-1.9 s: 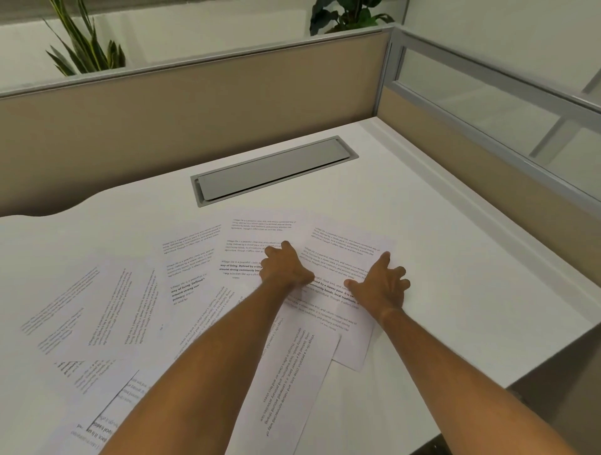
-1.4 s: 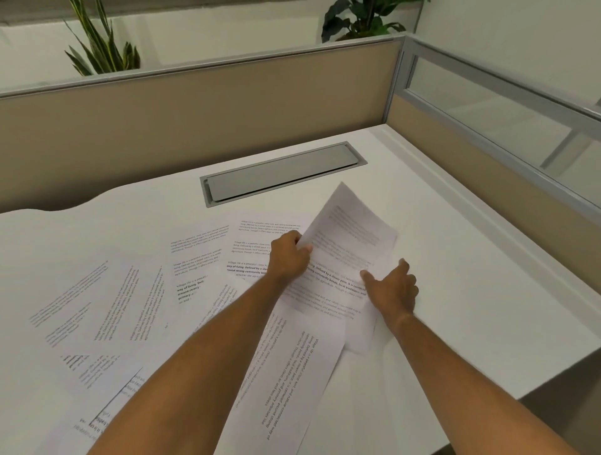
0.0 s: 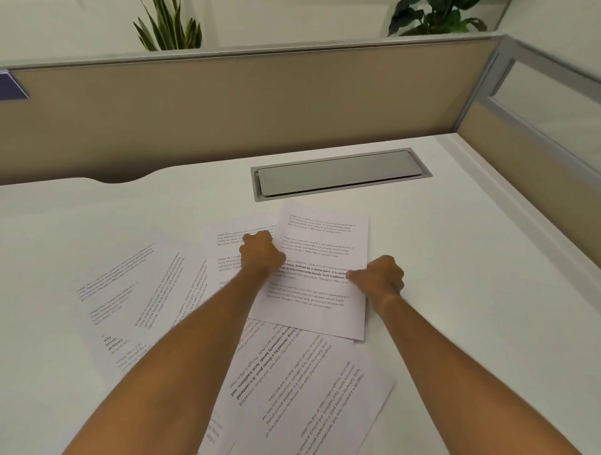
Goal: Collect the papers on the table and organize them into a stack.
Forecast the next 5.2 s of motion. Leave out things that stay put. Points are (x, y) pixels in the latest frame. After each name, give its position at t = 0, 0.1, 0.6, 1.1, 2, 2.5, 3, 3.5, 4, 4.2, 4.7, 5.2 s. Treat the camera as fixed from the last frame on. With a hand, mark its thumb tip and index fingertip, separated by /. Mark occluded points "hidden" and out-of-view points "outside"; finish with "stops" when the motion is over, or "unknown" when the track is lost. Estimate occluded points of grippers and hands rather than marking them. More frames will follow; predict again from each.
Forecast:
printed paper sheet: (315, 272) (315, 272) (317, 272) (343, 220) (312, 265) (301, 192) (300, 203) (338, 238) (348, 242) (346, 245) (353, 225) (327, 230)
printed paper sheet: (235, 270) (235, 270) (235, 270) (235, 270) (235, 270) (235, 270) (235, 270) (235, 270) (256, 268) (256, 266) (226, 239) (194, 297)
left hand: (278, 254)/(268, 242) (277, 254)/(268, 243) (285, 255)/(268, 245) (267, 246)/(260, 236) (239, 240)/(240, 252) (243, 180)/(241, 175) (243, 190)/(246, 181) (219, 263)/(204, 260) (239, 274)/(215, 272) (238, 275)/(218, 272) (186, 215)/(177, 213) (144, 309)/(137, 312)
right hand: (349, 274)/(361, 274) (347, 276)/(358, 273) (348, 273)/(352, 270) (381, 216)/(385, 212) (347, 265)/(346, 260) (347, 198)/(350, 188) (346, 202)/(345, 190) (380, 228)/(378, 225) (390, 237)/(387, 233) (389, 239)/(387, 235) (396, 227)/(396, 220) (367, 231)/(367, 224)

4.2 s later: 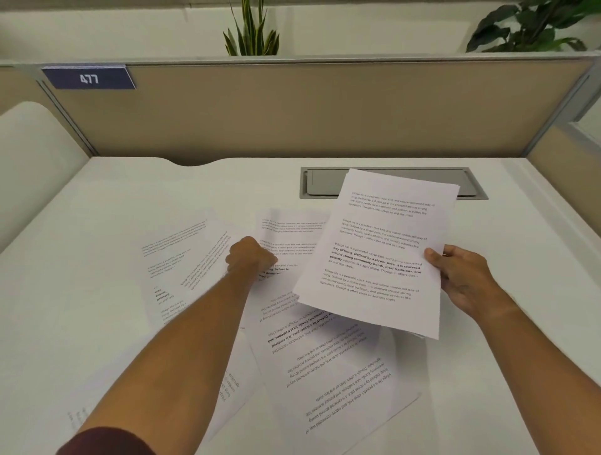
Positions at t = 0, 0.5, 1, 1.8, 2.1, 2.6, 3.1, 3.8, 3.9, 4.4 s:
printed paper sheet: (379, 250) (389, 231) (363, 231) (345, 242) (343, 243) (340, 243) (323, 248) (297, 259) (293, 258) (245, 293)
printed paper sheet: (289, 255) (266, 226) (222, 275) (229, 294) (235, 292) (234, 297) (228, 296) (202, 296) (197, 293) hidden
left hand: (272, 261)/(255, 255) (237, 198)/(230, 195) (189, 273)/(183, 275) (213, 289)/(181, 284) (213, 289)/(182, 281) (215, 290)/(181, 284) (214, 291)/(193, 292) (207, 290)/(176, 284) (206, 290)/(175, 284) (178, 277)/(184, 280)
right hand: (425, 252)/(424, 248) (434, 241)/(435, 233) (403, 240)/(404, 232) (386, 247)/(387, 240) (386, 246)/(386, 239) (383, 246)/(382, 239) (366, 248)/(365, 241) (339, 250)/(337, 246) (336, 249)/(334, 245) (278, 268)/(277, 264)

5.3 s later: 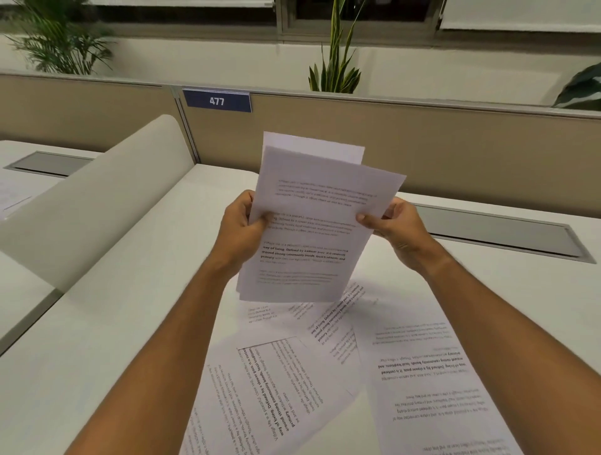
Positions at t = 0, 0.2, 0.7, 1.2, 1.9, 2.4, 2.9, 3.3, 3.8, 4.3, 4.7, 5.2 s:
printed paper sheet: (312, 228) (305, 227) (307, 229) (325, 223) (362, 249) (383, 251) (387, 253) (371, 239) (355, 286) (331, 306) (319, 281) (315, 206)
printed paper sheet: (324, 314) (324, 314) (324, 314) (324, 314) (324, 314) (338, 283) (373, 282) (405, 257) (316, 336) hidden hidden hidden
printed paper sheet: (258, 310) (258, 310) (258, 310) (258, 310) (258, 310) (303, 276) (344, 256) (353, 194) (298, 309) (290, 299) (279, 275) hidden
left hand: (270, 210)/(271, 205) (268, 205)/(270, 203) (259, 209)/(260, 206) (269, 222)/(269, 224) (256, 282)/(229, 276) (265, 276)/(248, 280) (281, 274)/(268, 267) (246, 217)/(246, 235) (278, 295)/(260, 290) (270, 271)/(265, 286) (280, 250)/(278, 240) (265, 192)/(266, 176)
right hand: (355, 218)/(357, 200) (350, 226)/(355, 203) (351, 212)/(351, 200) (358, 228)/(358, 214) (398, 233)/(396, 229) (421, 236)/(419, 231) (425, 239)/(422, 232) (412, 230)/(408, 223) (387, 270)/(383, 267) (362, 293)/(360, 291) (354, 274)/(355, 266) (348, 209)/(347, 194)

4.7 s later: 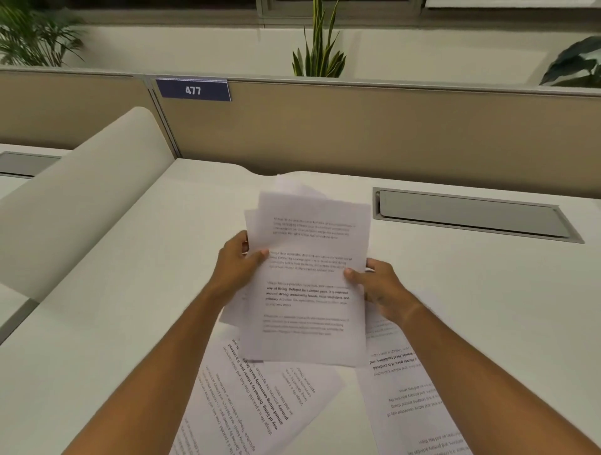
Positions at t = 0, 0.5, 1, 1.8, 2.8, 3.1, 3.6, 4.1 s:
printed paper sheet: (307, 277) (298, 199) (309, 211) (305, 212) (310, 225) (321, 218) (314, 221) (376, 207)
printed paper sheet: (246, 399) (246, 399) (246, 399) (246, 399) (246, 399) (225, 414) (235, 404) (242, 339)
left hand: (265, 247)/(262, 236) (243, 186)/(243, 169) (261, 202)/(260, 190) (251, 208)/(260, 204) (240, 268)/(238, 259) (176, 386)/(165, 357) (178, 363)/(177, 356) (281, 260)/(290, 269)
right hand: (343, 267)/(344, 259) (333, 201)/(332, 185) (343, 204)/(347, 189) (354, 208)/(351, 205) (351, 225)/(347, 218) (359, 222)/(357, 216) (354, 222)/(352, 216) (415, 215)/(413, 207)

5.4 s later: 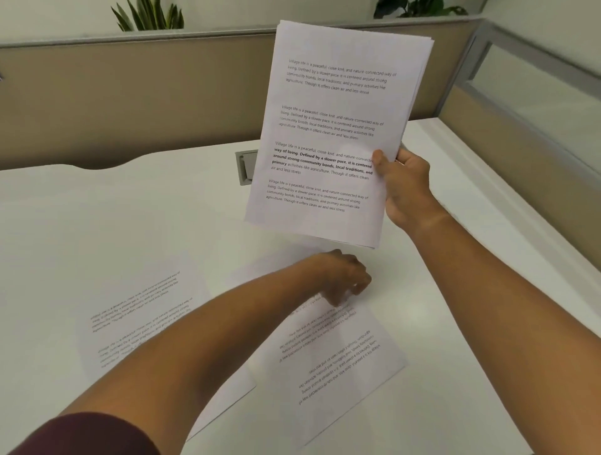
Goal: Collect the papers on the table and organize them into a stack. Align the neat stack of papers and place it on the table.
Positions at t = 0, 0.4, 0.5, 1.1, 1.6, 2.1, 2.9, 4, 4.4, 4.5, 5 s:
printed paper sheet: (333, 139) (339, 123) (343, 107) (279, 103) (204, 294) (172, 338) (158, 353) (138, 304) (134, 209) (159, 229) (168, 215)
printed paper sheet: (315, 333) (316, 327) (338, 310) (217, 248) (123, 361) hidden hidden hidden hidden hidden hidden
left hand: (345, 293)/(354, 289) (341, 281)/(355, 280) (341, 264)/(357, 258) (165, 246)/(162, 250) (95, 355)/(99, 362) (89, 377)/(77, 370) (102, 361)/(74, 369) (60, 319)/(54, 313) (40, 235)/(45, 232) (60, 230)/(64, 224) (73, 220)/(78, 218)
right hand: (374, 156)/(371, 146) (381, 141)/(378, 134) (385, 130)/(382, 121) (313, 129)/(312, 119) (235, 270)/(234, 271) (206, 305)/(207, 305) (204, 326)/(213, 302) (196, 263)/(194, 258) (204, 193)/(196, 184) (213, 196)/(206, 183) (224, 194)/(215, 174)

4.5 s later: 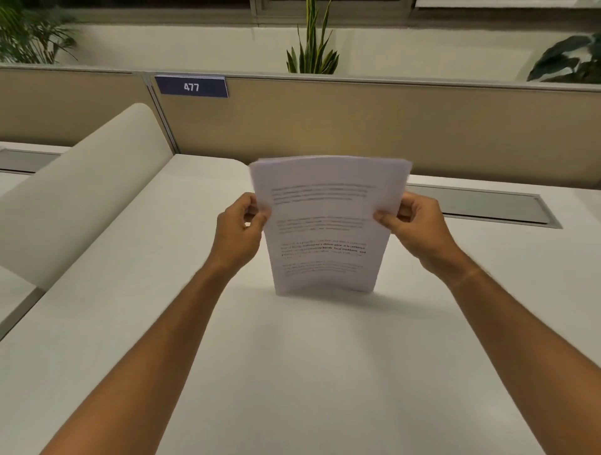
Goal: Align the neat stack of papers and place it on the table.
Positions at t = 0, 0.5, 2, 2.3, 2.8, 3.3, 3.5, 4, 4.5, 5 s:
printed paper sheet: (327, 227) (336, 218) (339, 230) (340, 244) (330, 243) (350, 223) (350, 239) (349, 224) (325, 202) (341, 227)
left hand: (267, 208)/(270, 205) (275, 204)/(278, 203) (267, 226)/(265, 212) (272, 228)/(276, 216) (266, 236)/(268, 228) (280, 257)/(280, 248) (288, 235)/(287, 233) (299, 213)/(298, 209) (282, 212)/(280, 208) (248, 219)/(255, 217)
right hand: (373, 213)/(372, 201) (382, 213)/(380, 195) (404, 230)/(404, 219) (401, 238)/(404, 224) (412, 232)/(411, 235) (388, 233)/(384, 225) (391, 237)/(385, 225) (397, 221)/(397, 210) (399, 239)/(396, 236) (408, 244)/(402, 233)

